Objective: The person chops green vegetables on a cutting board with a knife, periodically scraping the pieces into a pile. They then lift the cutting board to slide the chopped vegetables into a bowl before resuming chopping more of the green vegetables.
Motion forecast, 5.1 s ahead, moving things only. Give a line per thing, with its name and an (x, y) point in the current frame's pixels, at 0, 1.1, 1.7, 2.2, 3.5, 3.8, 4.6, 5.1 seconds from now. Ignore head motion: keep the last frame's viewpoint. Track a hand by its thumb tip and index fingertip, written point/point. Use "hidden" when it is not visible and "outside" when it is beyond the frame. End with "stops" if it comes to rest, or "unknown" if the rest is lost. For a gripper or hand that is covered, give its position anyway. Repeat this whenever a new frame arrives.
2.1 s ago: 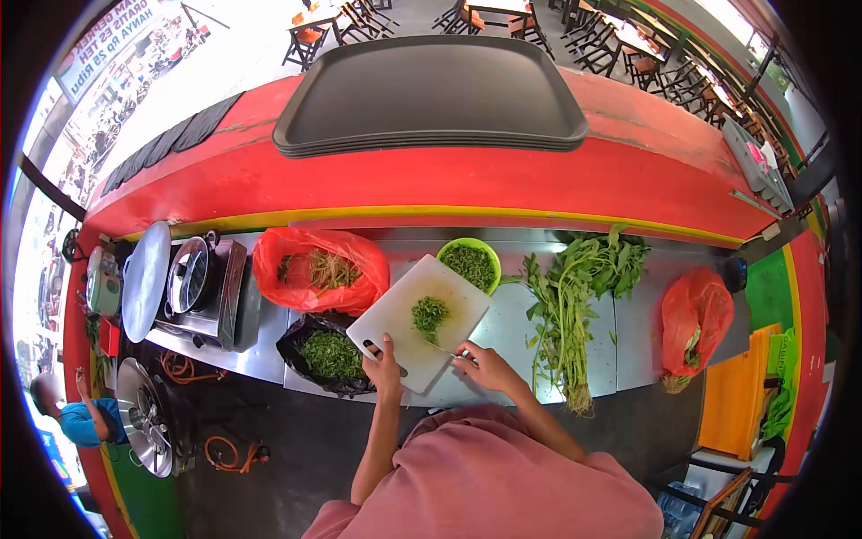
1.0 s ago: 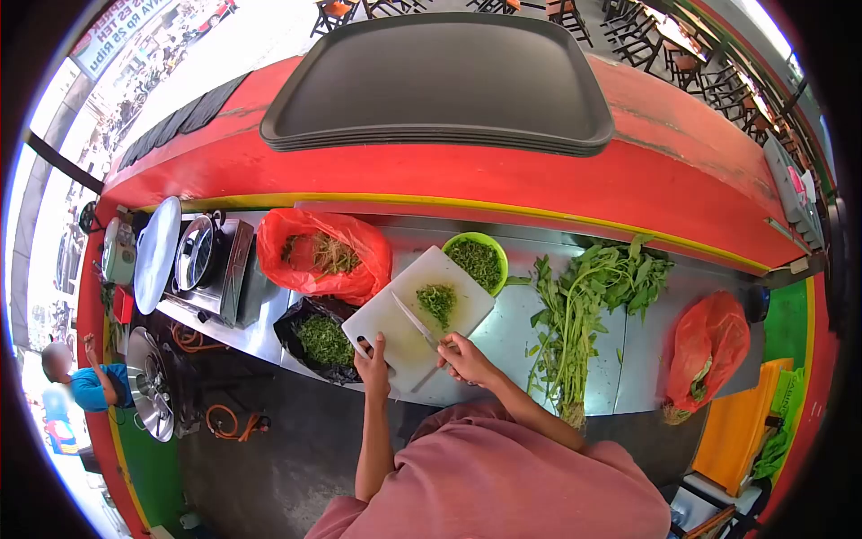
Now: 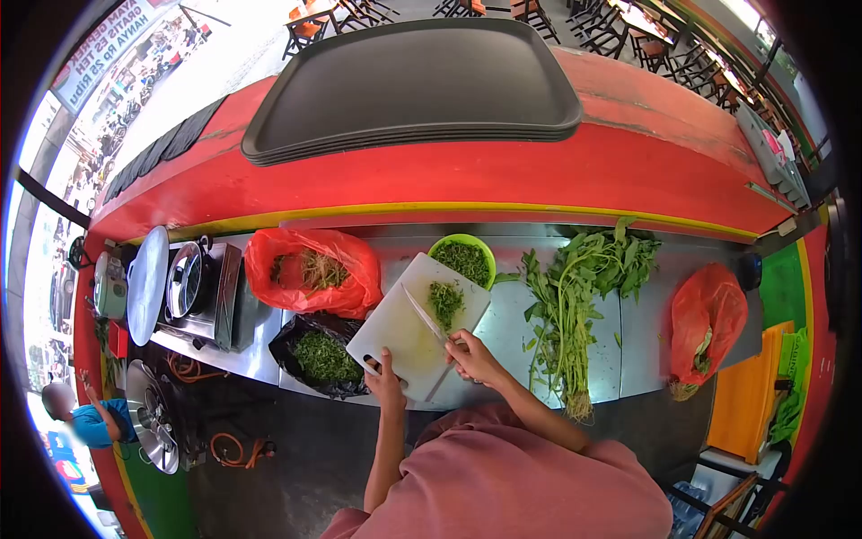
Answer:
white cutting board: (419, 326) (415, 323) (415, 323) (417, 325) (410, 326) (412, 327) (412, 329) (401, 335)
steel kitchen knife: (430, 322) (430, 325) (451, 304) (453, 312) (456, 298) (452, 290) (466, 288) (444, 308)
small pile of chopped greens: (444, 302) (446, 291) (450, 284) (453, 284) hidden hidden hidden hidden
right hand: (447, 341)/(448, 342) (444, 330)/(448, 333) (466, 316)/(468, 318) (475, 320)/(478, 324) (459, 309)/(462, 313) (458, 304)/(460, 307) (485, 303)/(486, 304) (476, 317)/(475, 316)

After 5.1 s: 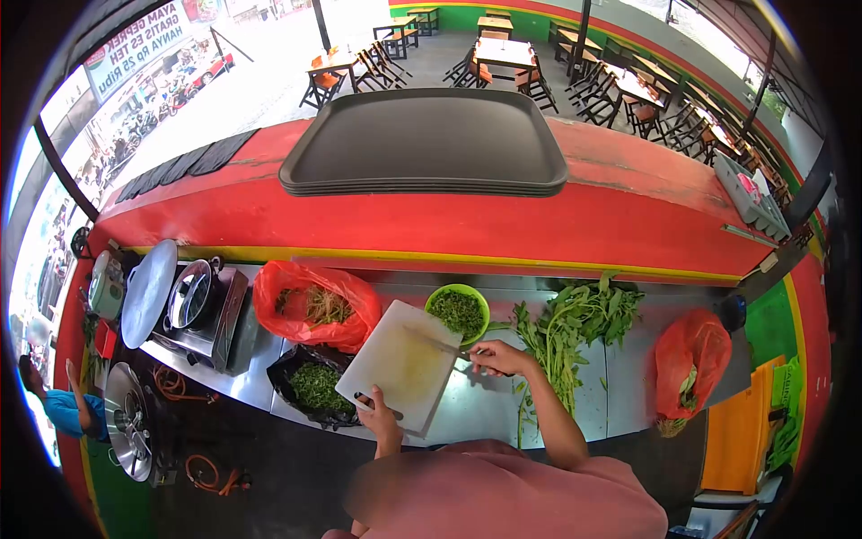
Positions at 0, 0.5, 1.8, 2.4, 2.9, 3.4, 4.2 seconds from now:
white cutting board: (400, 368) (393, 362) (383, 345) (434, 394) (453, 408) stops
steel kitchen knife: (442, 346) (431, 348) (459, 341) (557, 351) (544, 393) (529, 390) (477, 433)
left hand: (373, 383)/(373, 387) (372, 385)/(368, 390) (360, 358)/(356, 363) (391, 391)/(390, 389) (410, 398)/(400, 394) (426, 423)/(405, 395) (453, 473)/(455, 465)
right hand: (471, 354)/(469, 355) (447, 357)/(443, 357) (475, 354)/(472, 348) (539, 372)/(539, 383) (531, 420)/(540, 419) (515, 421)/(517, 427) (460, 461)/(461, 467)

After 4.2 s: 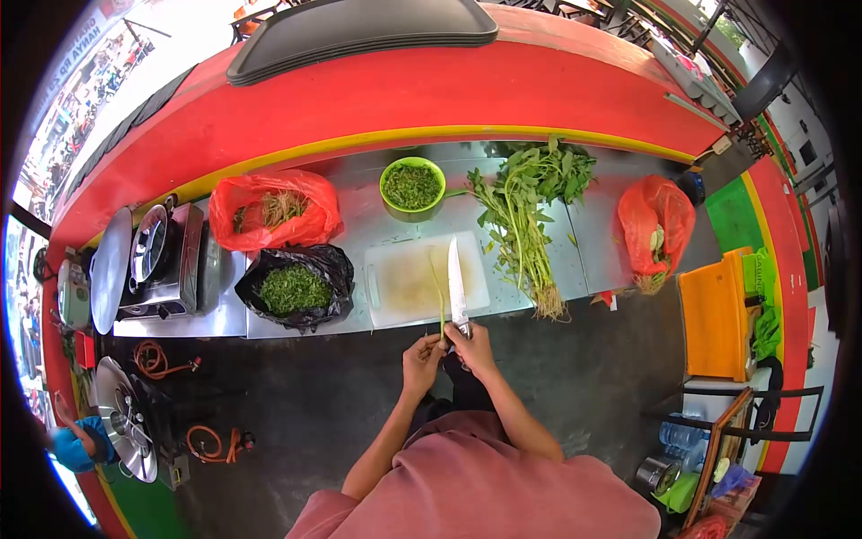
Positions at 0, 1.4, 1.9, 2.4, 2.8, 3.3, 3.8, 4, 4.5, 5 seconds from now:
steel kitchen knife: (457, 288) (460, 298) (448, 297) (440, 298) (438, 286) (435, 278) (435, 282) (435, 275) stops
single green vegetable stem: (440, 305) (409, 267) (429, 265) (423, 270) stops
left hand: (442, 340)/(442, 333) (398, 281)/(401, 270) (431, 265)/(435, 261) (424, 274)/(429, 269) stops
right hand: (447, 323)/(449, 332) (456, 322)/(466, 308) (449, 322)/(454, 309) (443, 321)/(447, 307) (444, 308)/(446, 298) (440, 303)/(443, 292) (439, 303)/(442, 292) (437, 296)/(441, 285) stops

